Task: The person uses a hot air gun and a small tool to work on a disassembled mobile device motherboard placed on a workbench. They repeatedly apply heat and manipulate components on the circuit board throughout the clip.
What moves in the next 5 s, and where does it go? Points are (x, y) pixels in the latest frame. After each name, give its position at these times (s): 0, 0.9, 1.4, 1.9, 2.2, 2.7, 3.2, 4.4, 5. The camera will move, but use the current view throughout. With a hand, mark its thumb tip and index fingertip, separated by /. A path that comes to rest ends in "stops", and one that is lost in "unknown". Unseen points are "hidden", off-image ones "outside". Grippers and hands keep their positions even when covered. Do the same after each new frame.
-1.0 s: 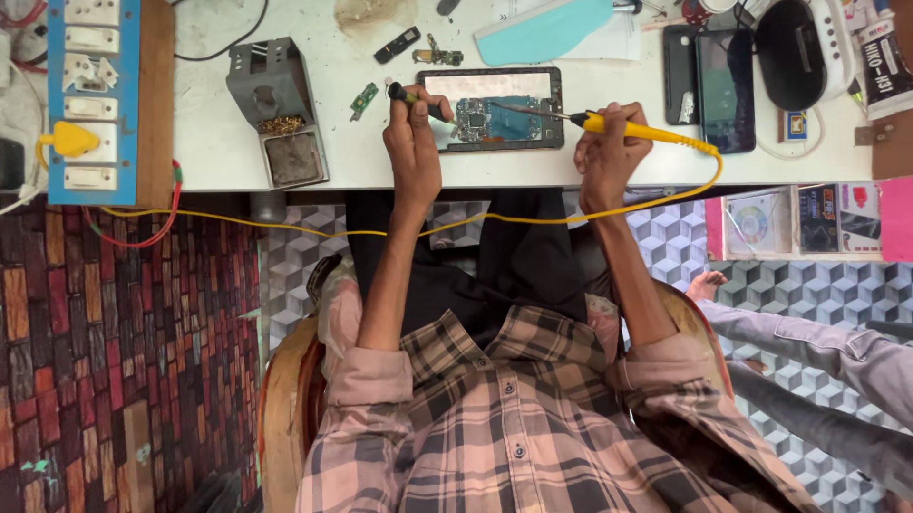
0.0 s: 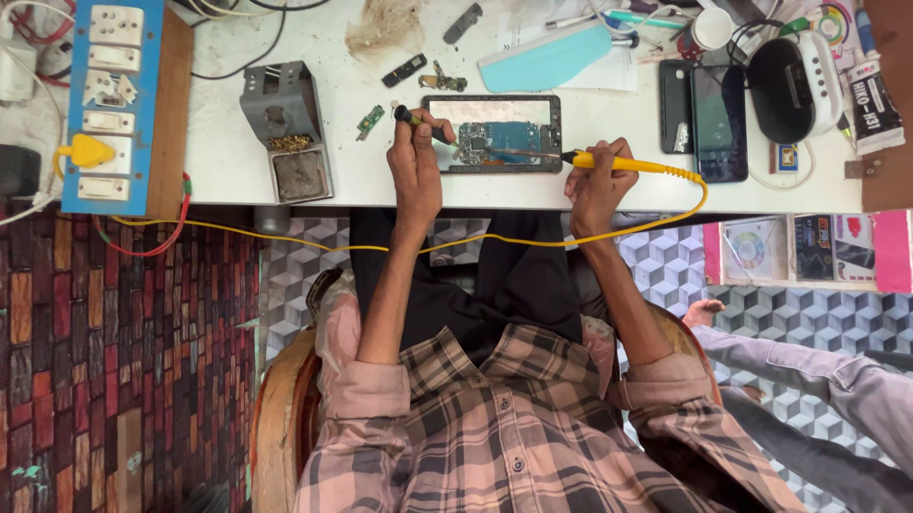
yellow soldering iron: (601, 161) (601, 157) (601, 162) (598, 163) (589, 163) (578, 165) (601, 167) stops
right hand: (604, 139)/(596, 160) (605, 137)/(595, 156) (603, 141)/(596, 161) (600, 144)/(596, 167) (589, 143)/(596, 169) (573, 138)/(580, 167) (609, 146)/(595, 164) stops

